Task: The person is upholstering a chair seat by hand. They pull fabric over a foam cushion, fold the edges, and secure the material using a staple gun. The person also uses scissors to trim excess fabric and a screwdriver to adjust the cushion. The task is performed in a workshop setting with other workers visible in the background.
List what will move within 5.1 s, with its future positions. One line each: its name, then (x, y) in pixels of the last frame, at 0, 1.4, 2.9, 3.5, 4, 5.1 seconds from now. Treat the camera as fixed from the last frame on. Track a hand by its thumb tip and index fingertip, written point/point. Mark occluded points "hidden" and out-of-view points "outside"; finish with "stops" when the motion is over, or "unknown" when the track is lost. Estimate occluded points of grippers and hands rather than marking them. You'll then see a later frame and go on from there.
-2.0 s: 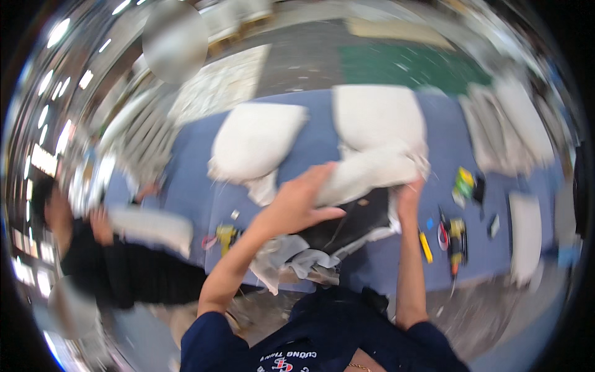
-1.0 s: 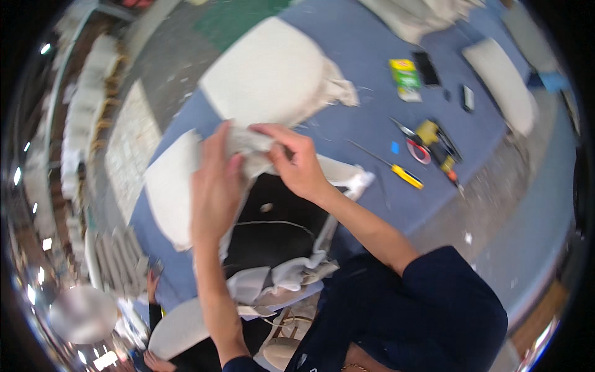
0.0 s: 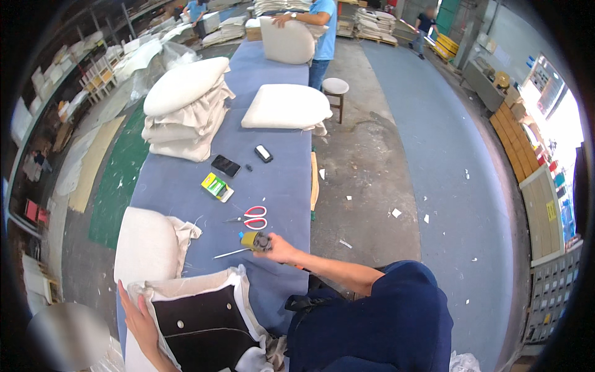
chair seat with black underside and loose beige fabric: (203, 327) (220, 317) (222, 330) (217, 332) (216, 328) (204, 318)
yellow pneumatic staple gun: (258, 243) (178, 281) (180, 302) (195, 303) (223, 297) (270, 242)
left hand: (138, 299)/(118, 283) (160, 296)/(131, 271) (160, 311)/(138, 290) (166, 321)/(138, 296) (154, 318)/(142, 303) (285, 329)/(282, 324)
right hand: (251, 255)/(256, 240) (185, 296)/(179, 283) (183, 315)/(177, 301) (196, 317)/(193, 305) (222, 312)/(219, 301) (271, 257)/(273, 242)

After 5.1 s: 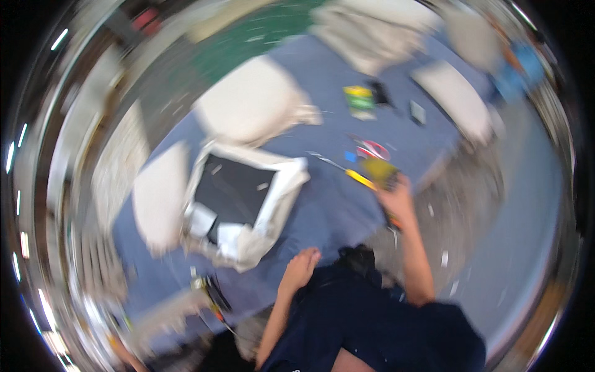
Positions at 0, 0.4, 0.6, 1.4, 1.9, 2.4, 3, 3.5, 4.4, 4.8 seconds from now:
yellow pneumatic staple gun: (382, 177) (432, 171) (431, 166) (430, 164) (432, 180) (431, 179) (416, 176) (414, 163) (415, 166) (415, 168)
left hand: (315, 254)/(315, 249) (302, 270)/(300, 265) (322, 246)/(315, 240) (344, 189)/(341, 185) (375, 137)/(374, 136) (373, 121)/(374, 120) (360, 119)/(362, 118) (348, 112)/(350, 111) (348, 109)/(354, 113) (346, 117)/(352, 120)
right hand: (370, 189)/(378, 179) (425, 161)/(434, 159) (423, 161)/(433, 159) (420, 161)/(428, 160) (427, 173)/(437, 173) (421, 174)/(432, 175) (412, 174)/(415, 176) (410, 166)/(414, 166) stops

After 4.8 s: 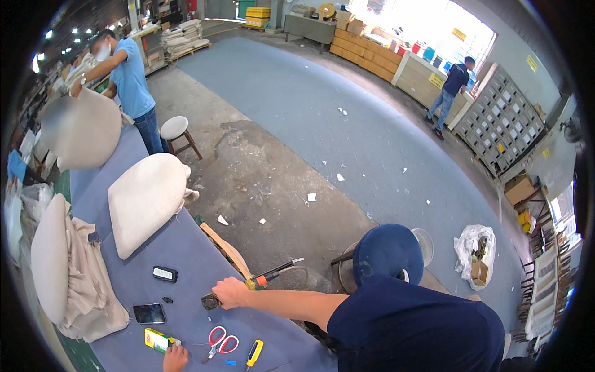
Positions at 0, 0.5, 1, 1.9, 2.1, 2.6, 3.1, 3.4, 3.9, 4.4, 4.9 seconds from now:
yellow pneumatic staple gun: (223, 296) (223, 292) (202, 273) outside outside outside outside outside outside outside outside
left hand: (182, 358)/(183, 350) (230, 371)/(225, 365) outside outside outside outside outside outside outside unknown
right hand: (225, 303)/(223, 296) (226, 299)/(225, 291) (198, 279)/(191, 269) outside outside outside outside outside outside outside outside

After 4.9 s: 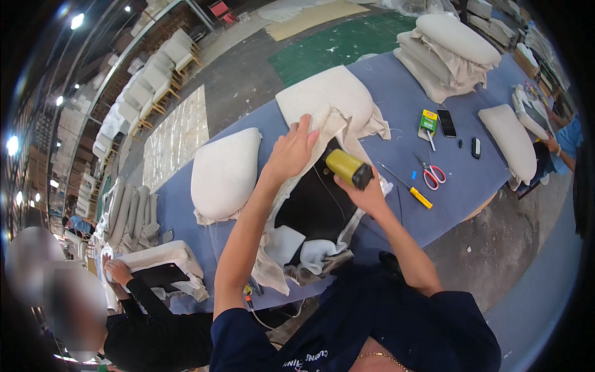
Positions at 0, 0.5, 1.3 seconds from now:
yellow pneumatic staple gun: (348, 167) (355, 152) (366, 183)
left hand: (315, 133)/(307, 118) (316, 147)/(319, 113) (318, 128)/(321, 137)
right hand: (338, 178)/(344, 167) (342, 163)/(344, 150) (352, 194)/(357, 183)

